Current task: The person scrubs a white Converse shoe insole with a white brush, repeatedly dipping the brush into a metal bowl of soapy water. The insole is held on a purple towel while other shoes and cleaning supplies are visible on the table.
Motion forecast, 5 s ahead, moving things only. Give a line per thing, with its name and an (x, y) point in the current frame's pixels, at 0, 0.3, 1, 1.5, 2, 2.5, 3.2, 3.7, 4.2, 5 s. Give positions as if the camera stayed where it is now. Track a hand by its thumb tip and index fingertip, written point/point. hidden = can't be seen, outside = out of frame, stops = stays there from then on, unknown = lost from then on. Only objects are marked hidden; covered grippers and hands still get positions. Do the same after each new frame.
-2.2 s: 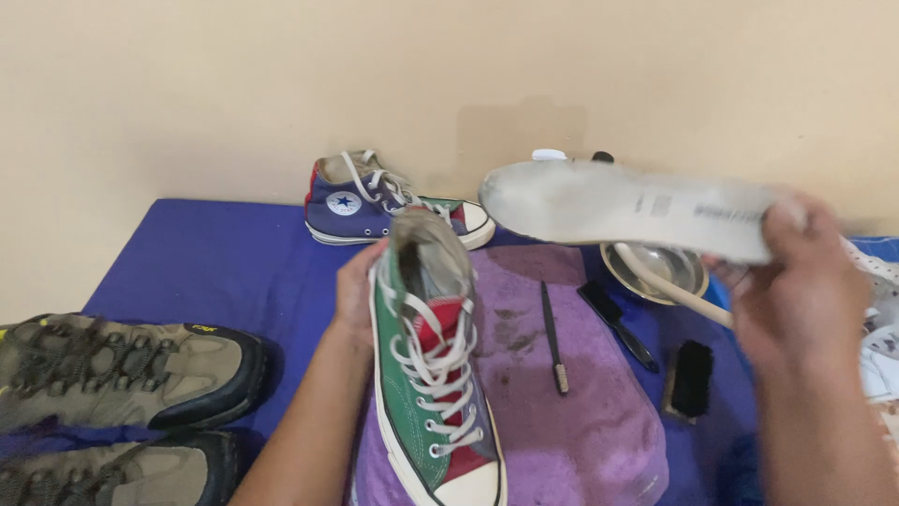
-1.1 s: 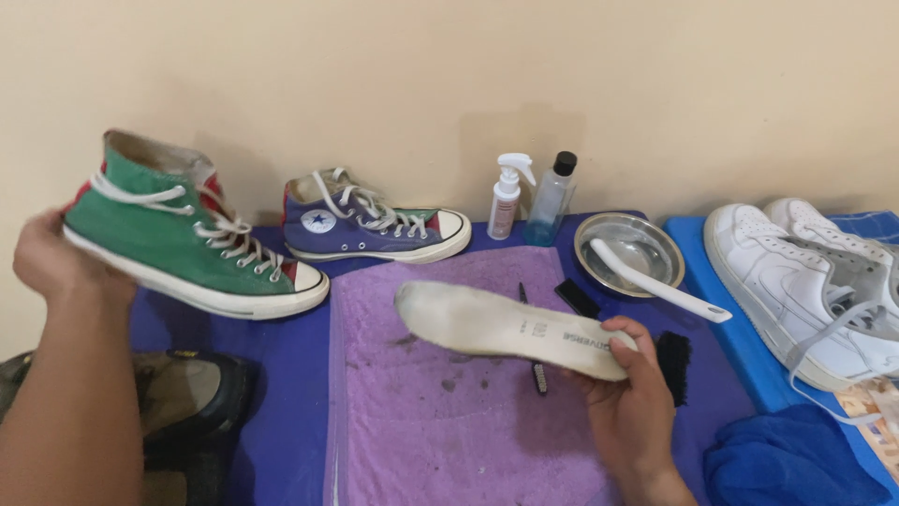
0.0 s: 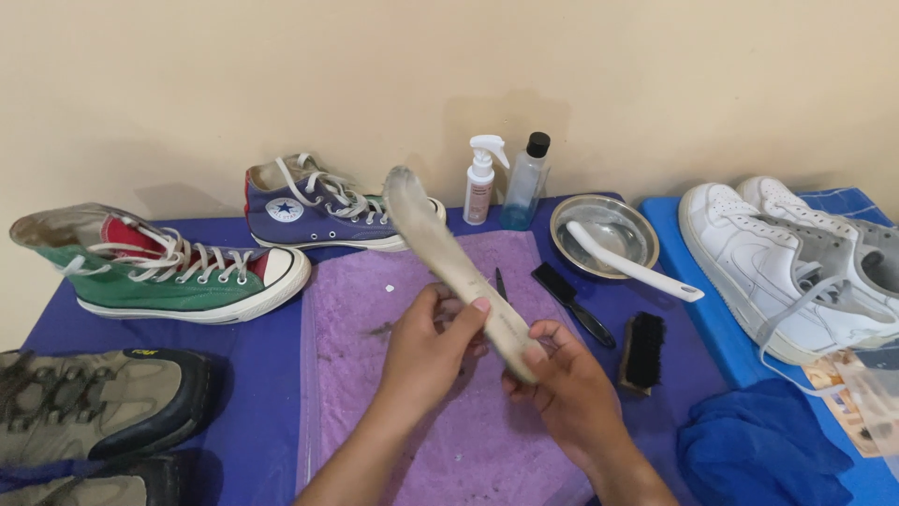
white Converse insole: (466, 281) (443, 287) (442, 346) (440, 362) (434, 371) stops
white long-handled brush: (632, 267) (632, 267) (632, 267) (639, 267) (660, 246) (639, 245) (694, 245) (702, 251) stops
left hand: (483, 302)/(477, 301) (458, 317)/(456, 304) (447, 380)/(450, 359) (412, 332)/(409, 342) (398, 305)/(387, 265) (402, 309)/(402, 267) (399, 307)/(397, 272) (393, 308)/(397, 270) (385, 301)/(399, 272) (370, 304)/(400, 271)
right hand: (528, 348)/(532, 338) (499, 371)/(519, 357) (544, 339)/(555, 316) (654, 291)/(668, 259) (687, 224)/(700, 217) (677, 232)/(671, 235) (750, 245)/(730, 248) (766, 249)/(739, 250) (751, 237)/(739, 252) (732, 233)/(742, 251)

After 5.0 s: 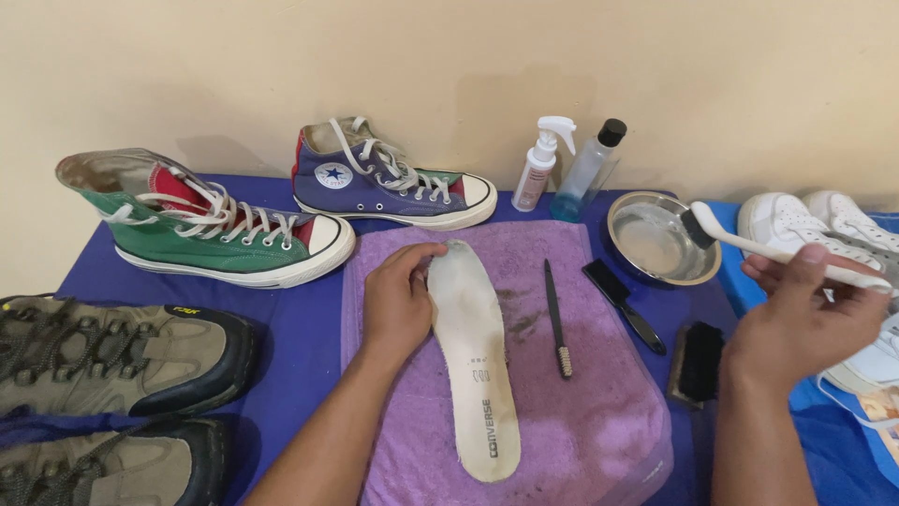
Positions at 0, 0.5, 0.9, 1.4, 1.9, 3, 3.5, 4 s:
white long-handled brush: (784, 257) (676, 332) (500, 421) (493, 395) (468, 371) (491, 425) (508, 414) (506, 462)
left hand: (411, 281)/(445, 251) (426, 278)/(445, 249) (436, 285)/(447, 250) stops
right hand: (823, 245)/(829, 265) (763, 309)/(724, 350) (507, 502)/(497, 456) (494, 415)/(470, 386) (481, 386)/(447, 357) (501, 462)/(476, 411) (522, 419)/(486, 394) (518, 483)/(498, 458)

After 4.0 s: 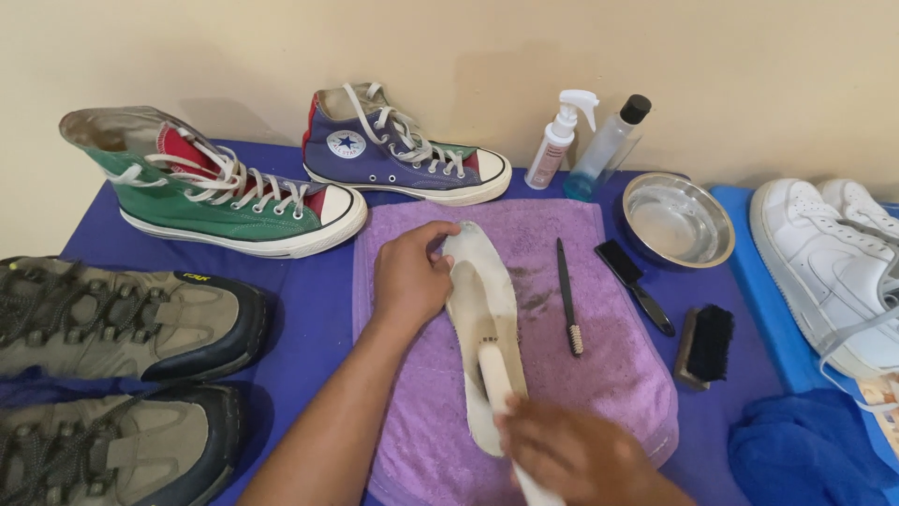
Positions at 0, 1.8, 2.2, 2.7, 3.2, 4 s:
white long-handled brush: (514, 436) (500, 358) (514, 442) (500, 446) (518, 413) (505, 400)
right hand: (523, 456)/(505, 432) (501, 375)/(479, 341) (531, 469)/(509, 438) (521, 449)/(493, 418) (508, 365)/(499, 395) (490, 367)/(488, 365)

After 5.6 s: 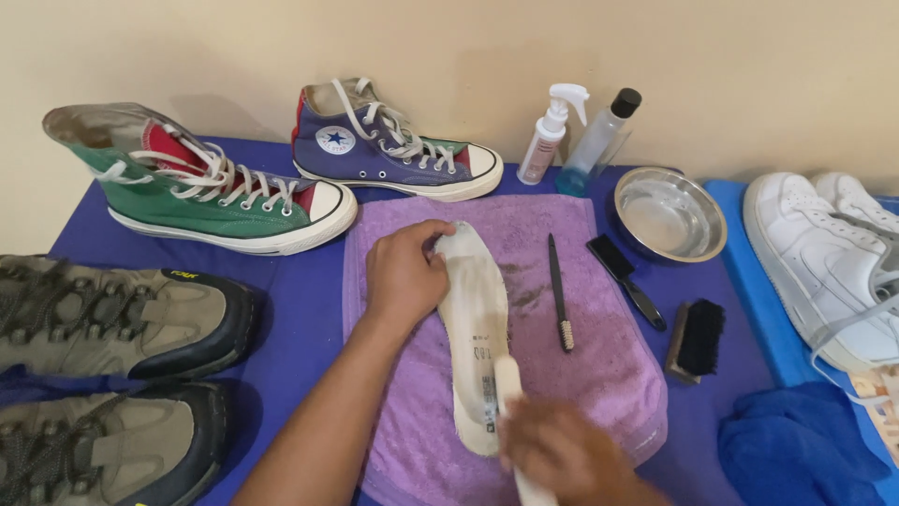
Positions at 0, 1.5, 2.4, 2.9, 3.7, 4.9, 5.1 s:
white long-handled brush: (523, 447) (494, 391) (704, 221) (768, 231) (706, 238) (528, 410) (505, 326)
right hand: (528, 436)/(513, 410) (494, 375)/(481, 356) (682, 224)/(682, 217) (753, 216)/(763, 218) (693, 230)/(701, 225) (544, 439)/(507, 397) (502, 344)/(489, 315)

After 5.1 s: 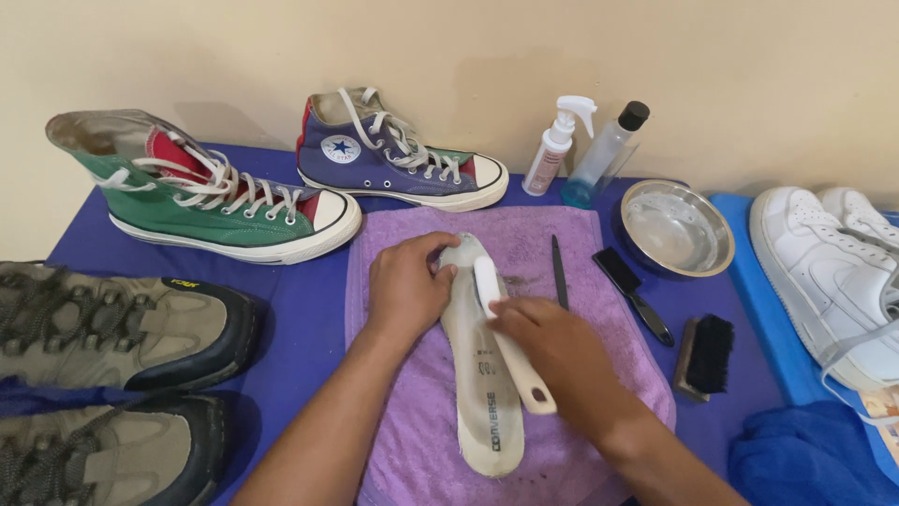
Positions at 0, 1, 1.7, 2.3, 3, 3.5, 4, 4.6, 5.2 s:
white long-handled brush: (508, 337) (512, 357) (505, 321) (510, 346) (531, 429) (530, 413) (509, 358) (487, 414) (480, 386)
right hand: (505, 356)/(492, 326) (511, 363)/(504, 347) (503, 333)/(492, 321) (495, 345)/(493, 337) (525, 412)/(526, 408) (516, 400)/(518, 404) (504, 351)/(503, 347) (477, 372)/(467, 374) (474, 376)/(461, 359)

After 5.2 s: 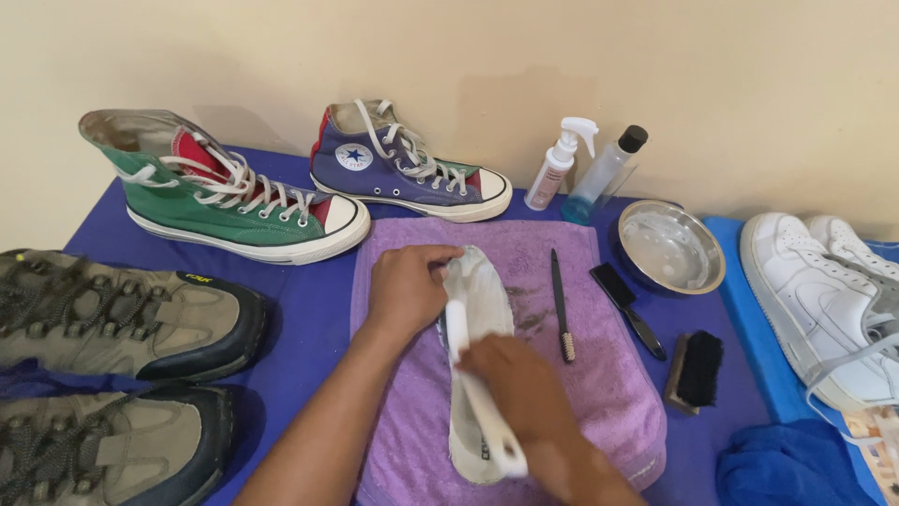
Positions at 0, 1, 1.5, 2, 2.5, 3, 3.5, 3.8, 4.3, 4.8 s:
white long-handled brush: (478, 391) (480, 345) (477, 328) (654, 320) (712, 277) (733, 276) (696, 277) (723, 285) (587, 336) (548, 309)
right hand: (472, 381)/(460, 364) (466, 330)/(465, 339) (483, 333)/(463, 323) (601, 303)/(603, 295) (694, 269)/(690, 259) (701, 257)/(708, 251) (673, 266)/(675, 254) (700, 261)/(696, 249) (561, 312)/(547, 294) (523, 316)/(517, 291)

